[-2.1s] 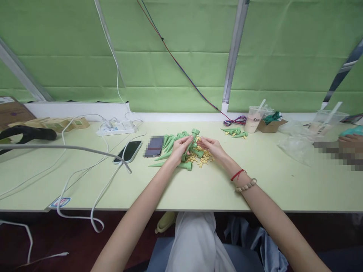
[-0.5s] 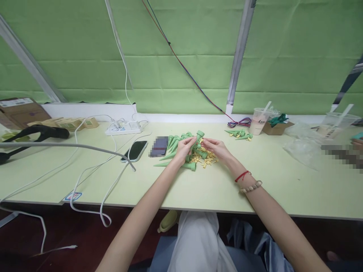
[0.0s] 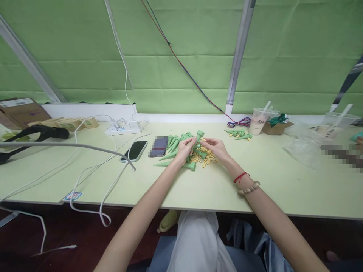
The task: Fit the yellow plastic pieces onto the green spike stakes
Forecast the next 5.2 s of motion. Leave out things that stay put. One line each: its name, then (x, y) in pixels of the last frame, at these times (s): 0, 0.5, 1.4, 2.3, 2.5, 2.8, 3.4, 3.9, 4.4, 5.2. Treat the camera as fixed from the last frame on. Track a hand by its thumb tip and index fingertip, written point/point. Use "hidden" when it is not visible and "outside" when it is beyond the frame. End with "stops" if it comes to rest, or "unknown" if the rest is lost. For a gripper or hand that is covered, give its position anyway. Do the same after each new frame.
left hand: (197, 137)/(198, 138) (201, 139)/(202, 141) (197, 139)/(200, 137) (200, 140)/(202, 136) (200, 141)/(203, 138) (200, 141)/(203, 141) (194, 139)/(197, 137) (195, 139)/(197, 137) (196, 140)/(199, 138) (199, 141)/(201, 145)
right hand: (201, 141)/(201, 140) (202, 142)/(204, 144) (203, 137)/(204, 143) (205, 141)/(206, 143) (203, 144)/(206, 145) (202, 145)/(206, 145) (199, 143)/(199, 144) (201, 139)/(198, 142) (197, 145)/(198, 145) (197, 145)/(201, 150)

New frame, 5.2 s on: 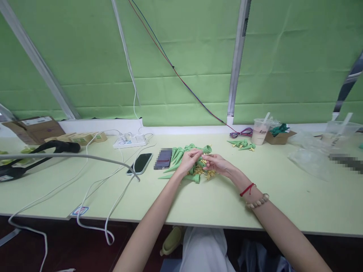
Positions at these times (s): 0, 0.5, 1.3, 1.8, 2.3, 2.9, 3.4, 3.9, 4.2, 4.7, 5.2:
left hand: (204, 152)/(205, 156) (201, 149)/(203, 148) (204, 152)/(206, 152) (202, 151)/(203, 149) (201, 151)/(202, 149) (204, 152)/(205, 149) (203, 152)/(205, 150) (206, 156)/(206, 153) (204, 154)/(205, 151) stops
right hand: (202, 156)/(205, 162) (206, 149)/(206, 156) (205, 157)/(210, 157) (204, 154)/(204, 156) (205, 151)/(201, 154) (202, 156)/(206, 156) (204, 155)/(203, 155) (204, 161)/(210, 160) (205, 157)/(210, 160) (204, 158)/(205, 162) (204, 156)/(203, 156)

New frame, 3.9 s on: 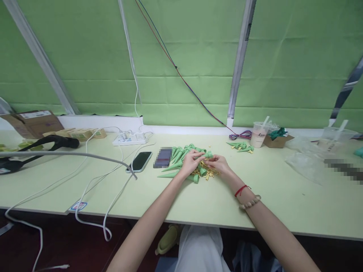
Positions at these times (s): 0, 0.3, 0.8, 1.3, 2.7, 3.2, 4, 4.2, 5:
small yellow plastic piece: (205, 160) (206, 159) (208, 160) hidden (205, 154) stops
left hand: (205, 156)/(206, 154) (204, 154)/(204, 151) (202, 154)/(202, 152) (202, 154)/(203, 150) (201, 151)/(202, 147) (200, 150)/(202, 147) (201, 150)/(203, 147) (202, 150)/(205, 149) (200, 151)/(201, 147)
right hand: (203, 162)/(209, 160) (204, 157)/(209, 160) (204, 158)/(204, 162) (203, 157)/(203, 156) (204, 155)/(207, 154) (205, 151)/(202, 153) (205, 153)/(202, 155) (205, 153)/(204, 155) (204, 153)/(201, 154)

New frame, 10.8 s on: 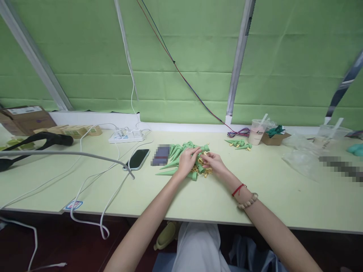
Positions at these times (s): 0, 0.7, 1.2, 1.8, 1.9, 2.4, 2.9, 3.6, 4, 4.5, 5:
right hand: (200, 155)/(204, 158) (200, 155)/(206, 156) (199, 154)/(199, 158) (201, 153)/(200, 154) (200, 154)/(202, 155) (200, 151)/(197, 153) (203, 149)/(198, 153) (199, 155)/(200, 157) (202, 150)/(198, 155) (200, 152)/(199, 154) (202, 152)/(200, 153)

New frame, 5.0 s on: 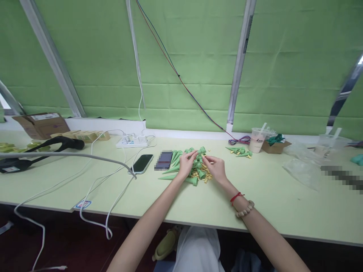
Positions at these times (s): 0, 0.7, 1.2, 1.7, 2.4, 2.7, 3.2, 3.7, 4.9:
green spike stake: (199, 153) (189, 157) (197, 156) (197, 157) (192, 153) (194, 157) (206, 166) (203, 156) (202, 159)
green spike stake: (240, 155) (240, 155) (240, 155) (239, 152) (225, 166) (219, 172) hidden hidden hidden
left hand: (198, 153)/(199, 151) (192, 156)/(191, 154) (197, 156)/(199, 154) (198, 155)/(202, 155) (191, 152)/(196, 152) (195, 154)/(200, 154) (212, 165)/(213, 161) (202, 156)/(204, 153) (206, 164)/(204, 170)
right hand: (203, 158)/(201, 159) (213, 157)/(213, 157) (234, 156)/(242, 148) (239, 160)/(239, 154) unknown

